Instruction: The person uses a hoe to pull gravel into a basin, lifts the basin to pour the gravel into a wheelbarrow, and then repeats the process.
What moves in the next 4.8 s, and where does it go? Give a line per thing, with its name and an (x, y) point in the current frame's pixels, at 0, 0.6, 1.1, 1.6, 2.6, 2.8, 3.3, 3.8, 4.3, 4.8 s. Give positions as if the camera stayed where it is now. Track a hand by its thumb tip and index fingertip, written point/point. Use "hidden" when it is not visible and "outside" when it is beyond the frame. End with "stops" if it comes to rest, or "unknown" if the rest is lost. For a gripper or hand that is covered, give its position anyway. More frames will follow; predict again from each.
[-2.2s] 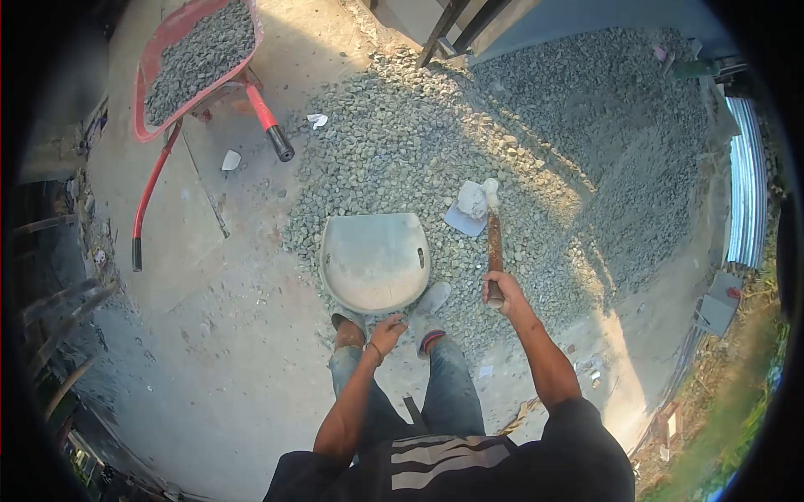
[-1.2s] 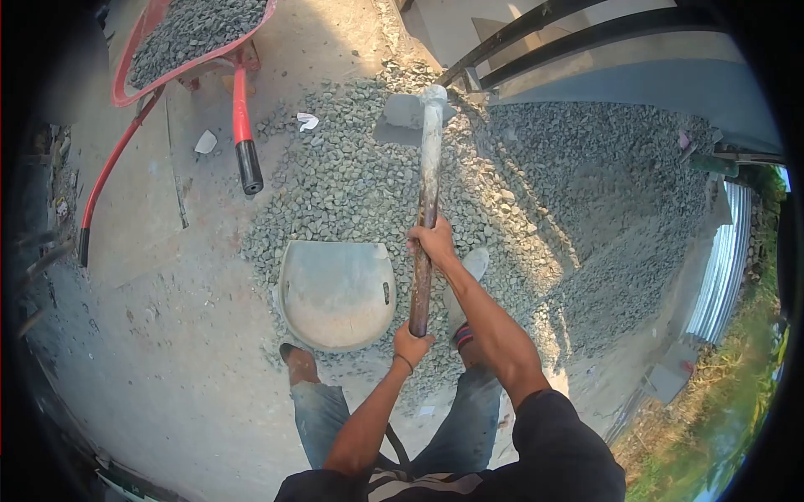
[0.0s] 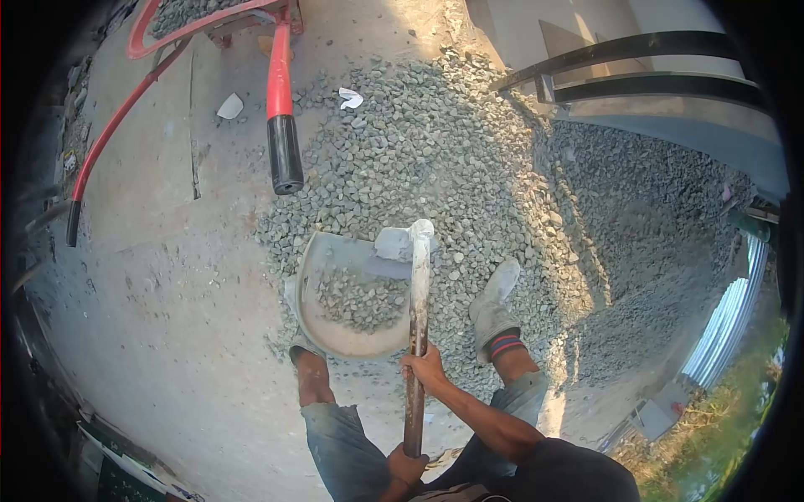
hoe with wooden handle: (418, 307) (455, 52) (465, 88) (443, 151) (464, 72) (478, 102) (473, 182) (439, 196) (400, 100) (412, 212)
left hand: (424, 454)/(414, 451) (464, 115)/(459, 115) (484, 170)/(479, 170) (458, 278)/(453, 277) (492, 134)/(488, 136) (509, 177)/(506, 179) (469, 307)/(458, 302) (442, 356)/(430, 352) (416, 177)/(413, 178) (430, 366)/(421, 366)
right hand: (402, 359)/(408, 346) (446, 66)/(457, 47) (460, 107)/(479, 85) (438, 196)/(461, 161) (460, 80)/(471, 52) (478, 115)/(489, 85) (461, 223)/(486, 184) (426, 262)/(452, 217) (393, 112)/(409, 79) (403, 271)/(427, 219)

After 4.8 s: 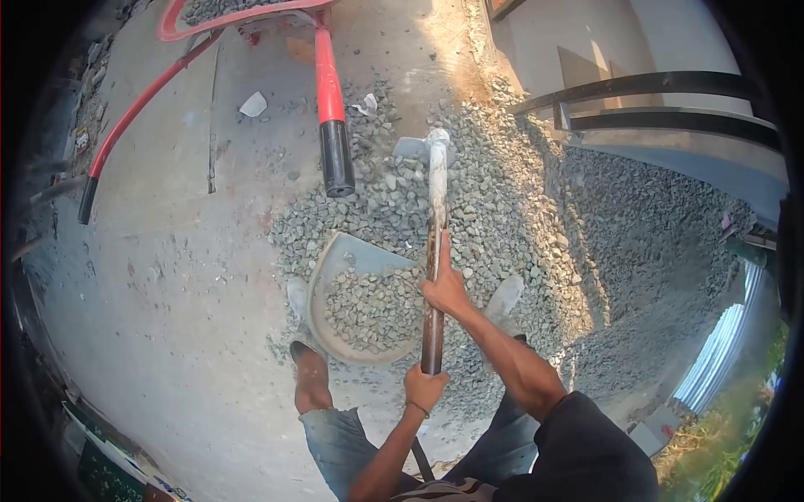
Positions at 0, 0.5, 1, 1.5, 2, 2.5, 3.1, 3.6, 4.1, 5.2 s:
hoe with wooden handle: (437, 226) (475, 128) (453, 174) (417, 331) (504, 188) (471, 287) (483, 198) (411, 295) (449, 335) (533, 390)
left hand: (442, 373)/(433, 373) (480, 240)/(472, 241) (481, 283)/(478, 283) (428, 479)/(418, 478) (514, 317)/(509, 316) (442, 417)/(429, 412) (467, 327)/(457, 324) (401, 441)/(394, 438) (432, 487)/(413, 473) (326, 433)/(321, 420)
right hand: (426, 281)/(451, 233) (469, 156)/(492, 122) (455, 206)/(468, 168) (410, 400)/(440, 351) (501, 229)/(525, 188) (450, 326)/(488, 293) (469, 232)/(504, 198) (392, 348)/(426, 302) (431, 395)/(465, 362) (540, 435)/(542, 425)

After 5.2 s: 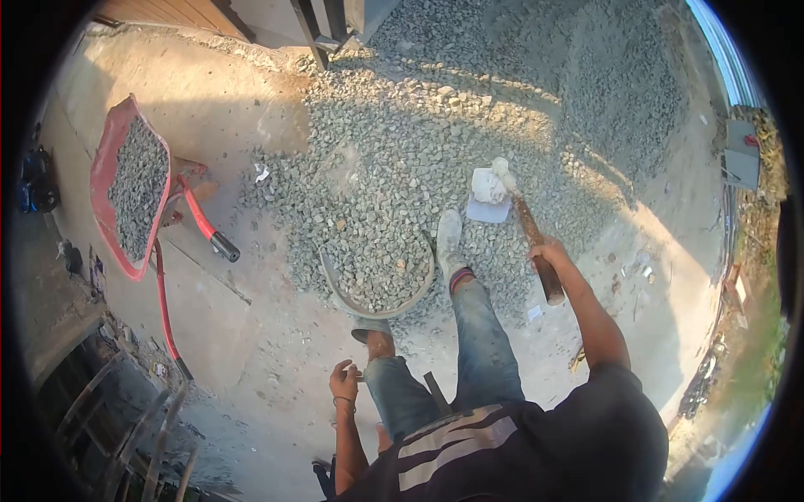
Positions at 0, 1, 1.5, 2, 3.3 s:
hoe with wooden handle: (521, 216) (511, 290) (513, 288) (499, 263) hidden
gray scoop-shaped plastic basin: (378, 266) (378, 266) (378, 266) (379, 274) (392, 310)
left hand: (355, 366)/(353, 361) (368, 338)/(363, 333) (366, 346)/(362, 343) (343, 276)/(335, 281) (307, 347)/(319, 360)
right hand: (530, 254)/(532, 243) (506, 346)/(523, 331) (519, 306)/(539, 295) (426, 230)/(428, 231) (450, 292)/(453, 305)

